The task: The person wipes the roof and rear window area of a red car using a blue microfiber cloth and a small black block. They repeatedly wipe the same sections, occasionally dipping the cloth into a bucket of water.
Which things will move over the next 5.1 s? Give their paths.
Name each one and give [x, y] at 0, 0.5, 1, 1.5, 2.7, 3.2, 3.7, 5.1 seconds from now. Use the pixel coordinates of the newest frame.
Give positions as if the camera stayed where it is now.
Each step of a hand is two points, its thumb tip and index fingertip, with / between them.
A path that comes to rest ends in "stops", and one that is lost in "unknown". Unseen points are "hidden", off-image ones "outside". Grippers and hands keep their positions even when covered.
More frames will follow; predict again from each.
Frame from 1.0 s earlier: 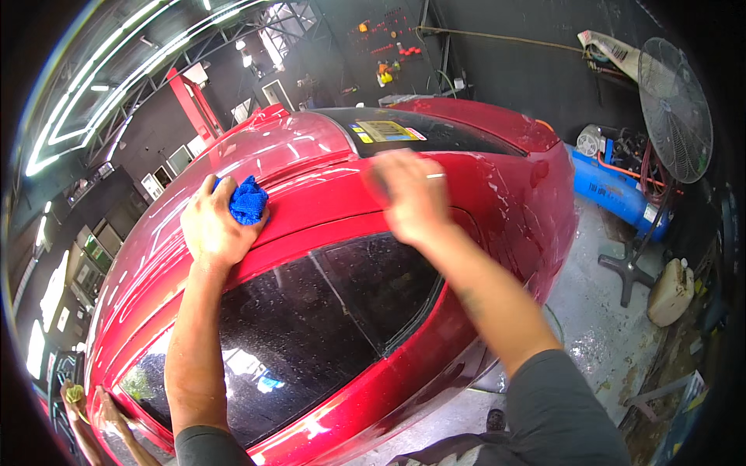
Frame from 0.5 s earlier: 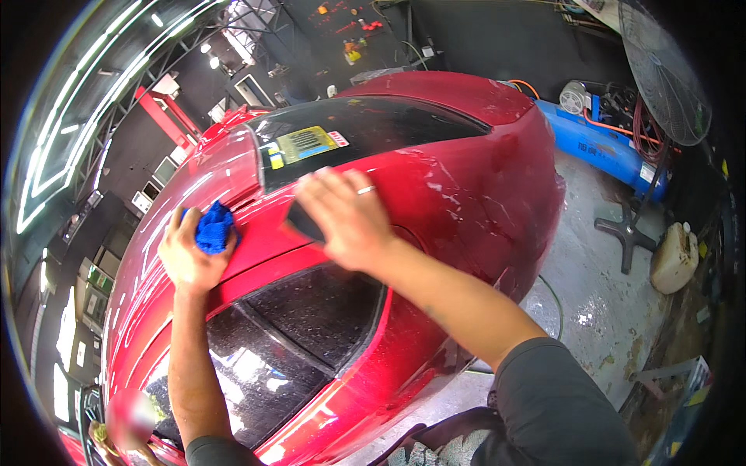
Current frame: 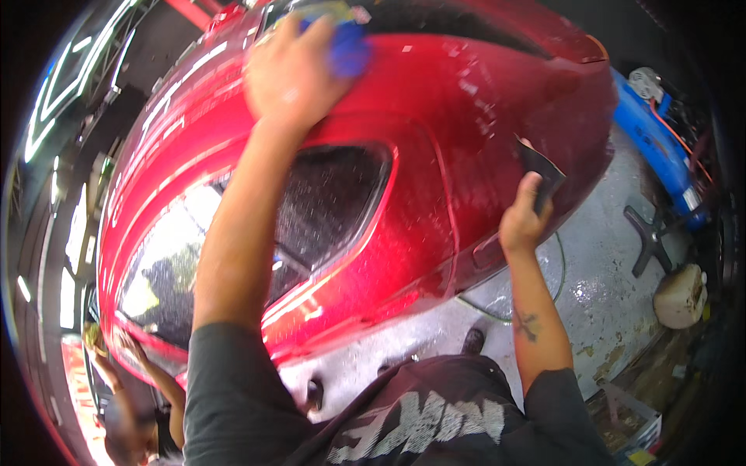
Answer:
blue microfiber cloth: [344, 49] [418, 163] [407, 336] [556, 409] hidden hidden [663, 299] [587, 66]
small black sanding block: [540, 172] [573, 345] [561, 358] hidden hidden hidden [678, 295] [637, 143]
left hand: [342, 65]/[327, 31] [438, 214]/[454, 194] [417, 334]/[405, 333] [552, 438]/[566, 404] [572, 390]/[573, 376] [627, 382]/[623, 370] [655, 269]/[670, 271] [609, 77]/[606, 66]
right hand: [527, 173]/[525, 151] [573, 342]/[579, 341] [558, 352]/[563, 347] [580, 392]/[559, 364] outside/[648, 464] unknown

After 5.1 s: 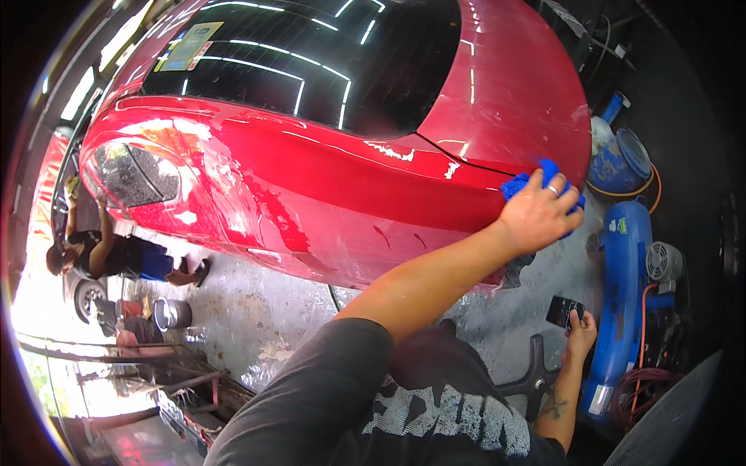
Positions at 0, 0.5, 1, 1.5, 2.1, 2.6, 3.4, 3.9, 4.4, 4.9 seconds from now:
blue microfiber cloth: [541, 189] [374, 133] [255, 82] [252, 85] [258, 81] [257, 81] [255, 83] stops
small black sanding block: [564, 312] [597, 275] [467, 190] [425, 181] [456, 198] [399, 188] [401, 162] [446, 171] [420, 160] [419, 162]
left hand: [559, 226]/[572, 211] [368, 163]/[369, 120] [261, 91]/[246, 68] [264, 93]/[246, 69] [267, 90]/[251, 67] [265, 90]/[249, 66] stops
right hand: [572, 313]/[576, 315] [589, 288]/[596, 256] [481, 200]/[463, 177] [442, 198]/[424, 166] [452, 207]/[438, 181] [413, 195]/[392, 173] [411, 183]/[402, 151] [447, 188]/[441, 159] [423, 179]/[416, 149] [423, 182]/[412, 154]

